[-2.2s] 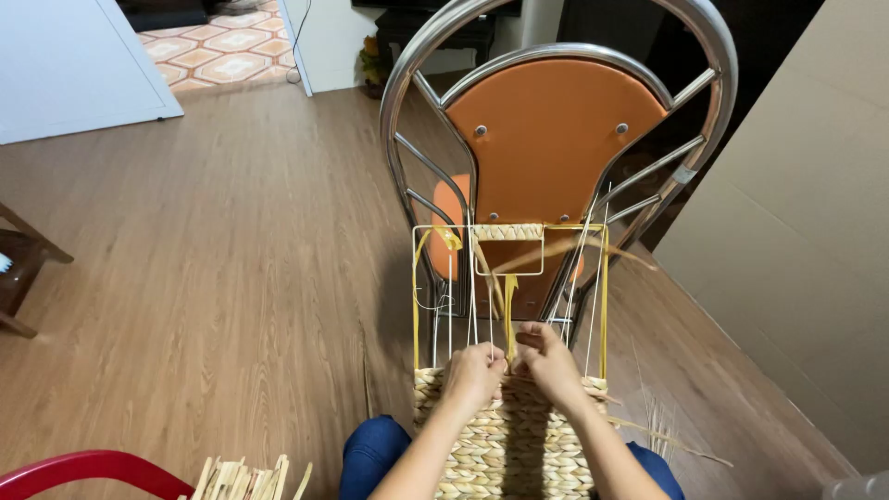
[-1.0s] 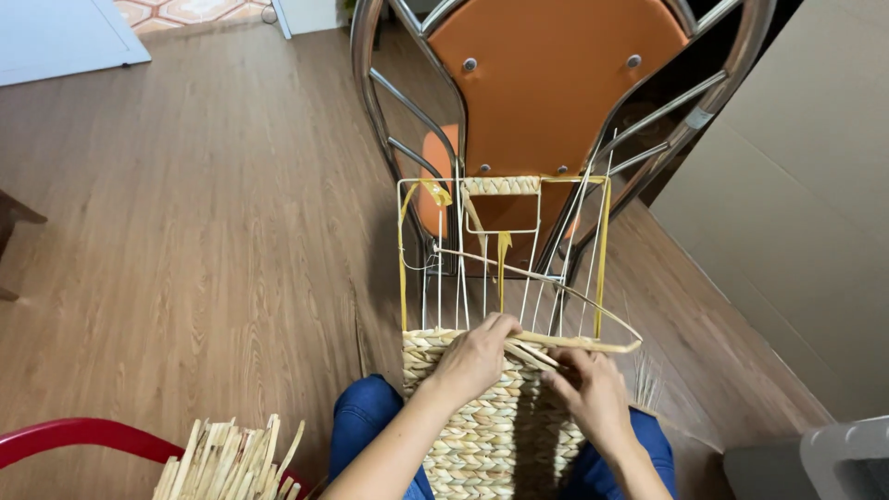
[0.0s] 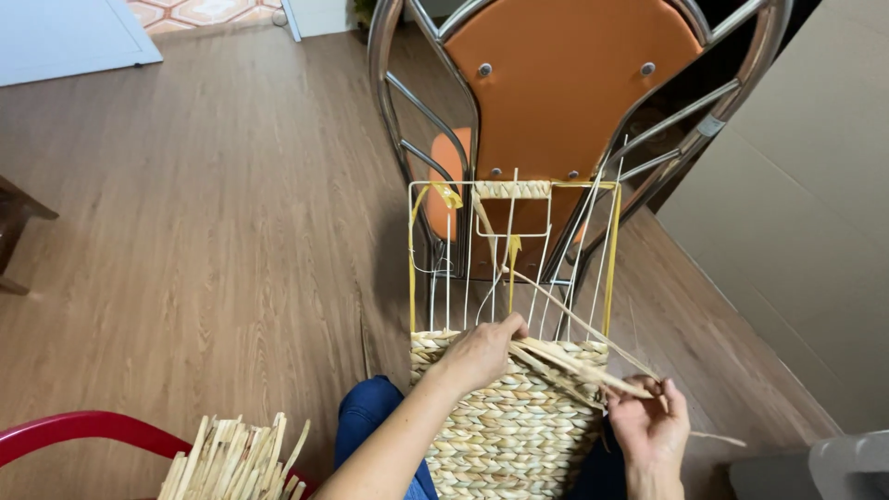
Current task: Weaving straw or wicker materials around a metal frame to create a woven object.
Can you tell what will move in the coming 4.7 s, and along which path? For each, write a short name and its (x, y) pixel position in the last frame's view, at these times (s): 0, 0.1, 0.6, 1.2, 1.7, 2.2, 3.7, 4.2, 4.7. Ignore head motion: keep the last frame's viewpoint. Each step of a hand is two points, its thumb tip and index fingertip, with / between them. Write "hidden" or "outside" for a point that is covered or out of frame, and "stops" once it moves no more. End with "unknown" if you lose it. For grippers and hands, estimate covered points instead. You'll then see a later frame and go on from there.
thin bent straw strand: (611, 347) (610, 340) (694, 354) (697, 392) (683, 410) (566, 400) (715, 352) (578, 402) (553, 371)
left hand: (497, 347)/(518, 331) (496, 348)/(519, 333) (505, 356)/(521, 336) (515, 332)/(516, 333) (513, 330)/(520, 333) (523, 323)/(526, 324) (527, 332)/(527, 338) (545, 343)/(550, 337) (539, 330)/(531, 312)
right hand: (670, 379)/(662, 388) (662, 382)/(659, 396) (568, 401)/(586, 365) (539, 334)/(538, 323) (546, 338)/(539, 330) (571, 373)/(584, 379) (554, 312)/(553, 307) (580, 350)/(584, 329) (562, 377)/(577, 360)

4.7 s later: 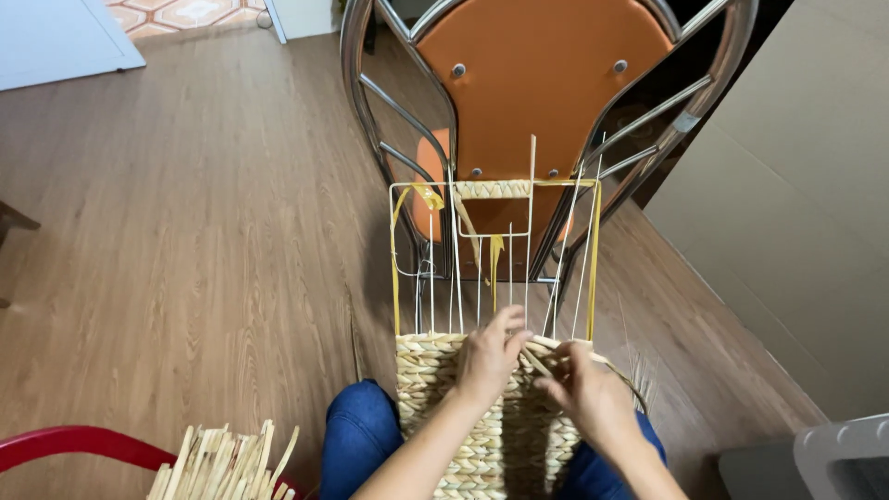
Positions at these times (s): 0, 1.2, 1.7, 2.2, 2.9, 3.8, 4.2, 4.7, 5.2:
long thick straw strand: hidden hidden hidden hidden (426, 420) (575, 369) (730, 402) (722, 405) (736, 412)
thin bent straw strand: (542, 369) (559, 358) (555, 356) (551, 356) hidden hidden hidden hidden (775, 383)
left hand: (527, 329)/(519, 311) (548, 334)/(552, 331) (316, 395)/(311, 380) outside/(183, 499) (522, 364)/(521, 359) (541, 337)/(537, 332) (531, 356)/(529, 353) (539, 331)/(533, 329) (559, 348)/(557, 350)
right hand: (550, 375)/(566, 358) (569, 349)/(574, 334) (566, 348)/(575, 346) (563, 346)/(574, 344) (581, 352)/(578, 339) (656, 333)/(648, 322) (555, 343)/(554, 324) (557, 354)/(564, 343) (603, 331)/(604, 321)

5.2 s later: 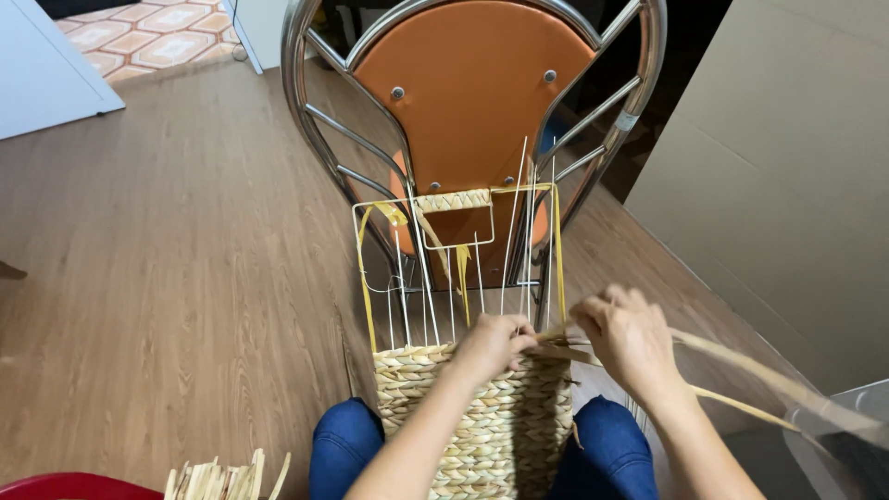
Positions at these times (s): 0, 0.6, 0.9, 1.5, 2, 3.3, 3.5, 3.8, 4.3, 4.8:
long thick straw strand: (708, 394) (559, 373) (556, 370) (569, 429) (575, 428) (691, 314) (658, 288) (605, 404) (566, 362) (591, 356)
thin bent straw strand: (736, 361) (538, 314) (690, 283) (586, 341) (596, 351) (561, 360) (560, 372) (574, 358) (616, 344) (599, 299)
left hand: (536, 346)/(535, 348) (522, 325)/(519, 333) (524, 324)/(523, 329) (533, 330)/(539, 331) (532, 323)/(526, 315) (535, 331)/(534, 329) (537, 328)/(538, 329) (552, 334)/(555, 333) (548, 329)/(536, 315) (561, 328)/(552, 331)
right hand: (572, 325)/(573, 315) (569, 311)/(556, 316) (589, 317)/(580, 322) (584, 348)/(586, 347) (571, 367)/(578, 351) (580, 320)/(574, 318) (591, 326)/(582, 328) (569, 340)/(572, 321) (568, 365)/(585, 345) (591, 324)/(595, 319)

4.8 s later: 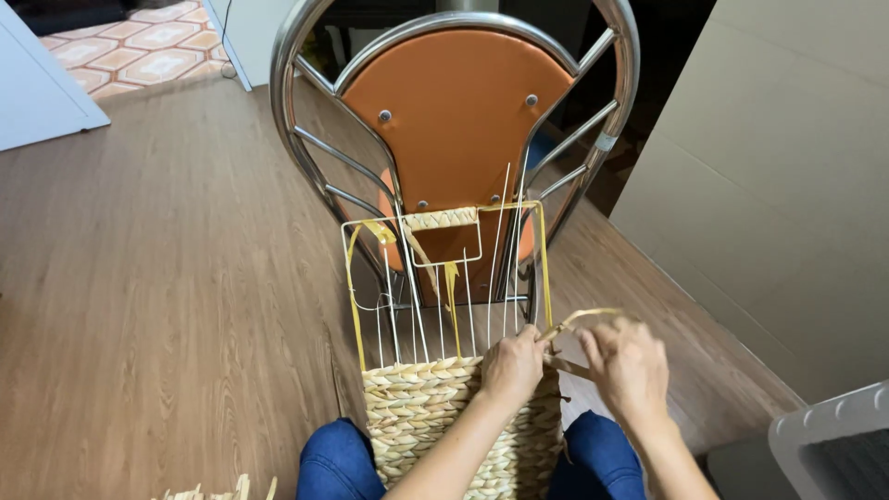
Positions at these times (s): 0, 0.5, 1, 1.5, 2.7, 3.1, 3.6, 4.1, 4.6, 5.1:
long thick straw strand: (576, 369) (572, 366) (577, 373) (576, 372) (607, 400) (680, 404) (597, 368) (524, 336) (520, 339) (520, 350)
thin bent straw strand: (583, 314) (592, 292) (633, 335) (608, 312) (575, 303) (466, 280) (584, 406) (529, 423) (562, 413) (561, 403)
left hand: (547, 343)/(539, 346) (541, 339)/(534, 345) (537, 335)/(534, 343) (541, 336)/(545, 339) (541, 332)/(547, 338) (537, 323)/(544, 338) (537, 339)/(531, 329) (537, 342)/(528, 343) (544, 344)/(533, 342) (546, 356)/(531, 349)
right hand: (576, 338)/(579, 333) (579, 328)/(576, 320) (565, 324)/(561, 307) (583, 312)/(569, 308) (564, 364)/(561, 331) (561, 346)/(561, 339) (550, 348)/(544, 332) (543, 355)/(534, 340) (549, 354)/(541, 338) (553, 355)/(544, 336)

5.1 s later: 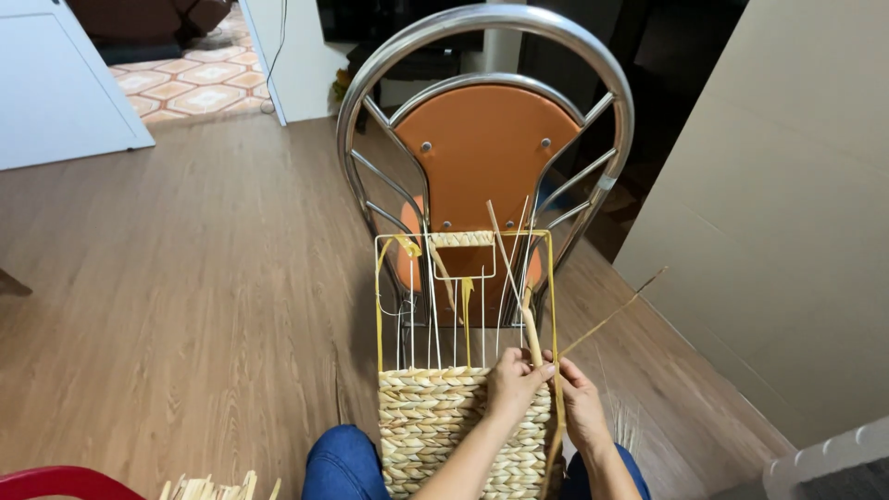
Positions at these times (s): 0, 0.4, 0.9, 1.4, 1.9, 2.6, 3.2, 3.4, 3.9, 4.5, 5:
wire frame with woven straw panel: (468, 379) (471, 384) (467, 380) (465, 380) (465, 379) (466, 379) (472, 386) (472, 391) (476, 398) (479, 370) (467, 370)
long thick straw strand: (531, 331) (497, 317) (492, 417) (506, 369) (506, 369) (506, 369) (465, 354) (484, 371) (376, 328) (378, 413) (359, 378)
thin bent straw strand: (560, 417) (559, 431) (545, 432) (498, 407) (620, 397) hidden hidden hidden hidden hidden hidden
left hand: (549, 367)/(535, 360) (523, 412)/(528, 408) (473, 456)/(487, 459) (524, 370)/(524, 377) (534, 359)/(535, 368) (496, 365)/(499, 366) (496, 357)/(499, 371) (494, 349)/(493, 352) (395, 350)/(402, 359) (382, 318)/(398, 319) (378, 335)/(390, 320)
right hand: (554, 371)/(547, 354) (554, 376)/(549, 360) (558, 372)/(565, 353) (539, 360)/(542, 347) (543, 356)/(545, 352) (539, 352)/(543, 350) (529, 368)/(530, 355) (527, 366)/(531, 361) (536, 370)/(537, 364) (560, 347)/(556, 336) (547, 340)/(545, 332)

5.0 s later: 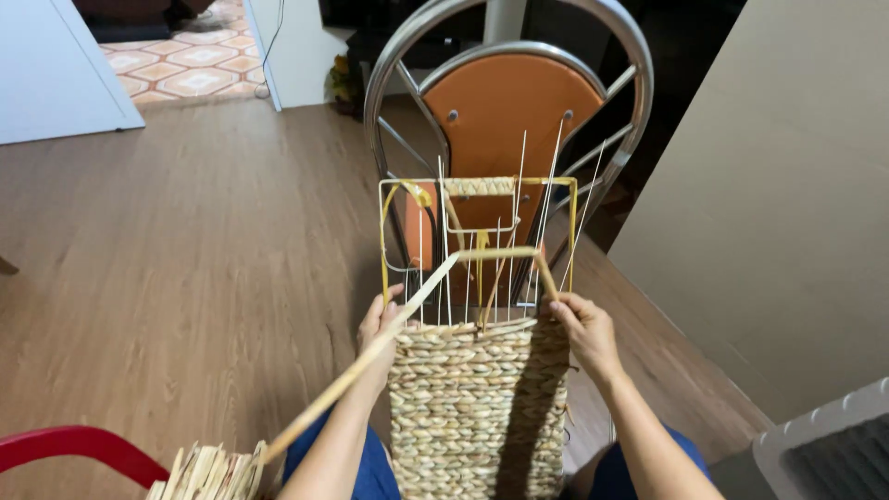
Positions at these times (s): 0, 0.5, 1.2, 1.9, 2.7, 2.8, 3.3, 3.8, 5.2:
long thick straw strand: (400, 319) (389, 271) (444, 243) (456, 235) (474, 250) (466, 245) (476, 279) (460, 283) (458, 264)
left hand: (393, 302)/(403, 288) (394, 297)/(406, 292) (395, 296)/(395, 287) (504, 343)/(508, 333) (533, 297)/(536, 307) (533, 302)/(541, 307) (485, 337)/(475, 329) (508, 349)/(502, 347) (514, 349)/(516, 323)
right hand: (555, 306)/(553, 299) (544, 305)/(543, 299) (533, 306)/(537, 302) (539, 305)/(540, 304) (541, 312)/(536, 314) (536, 318)/(532, 317) (541, 313)/(544, 312) (543, 317)/(547, 318) (561, 296)/(559, 295)

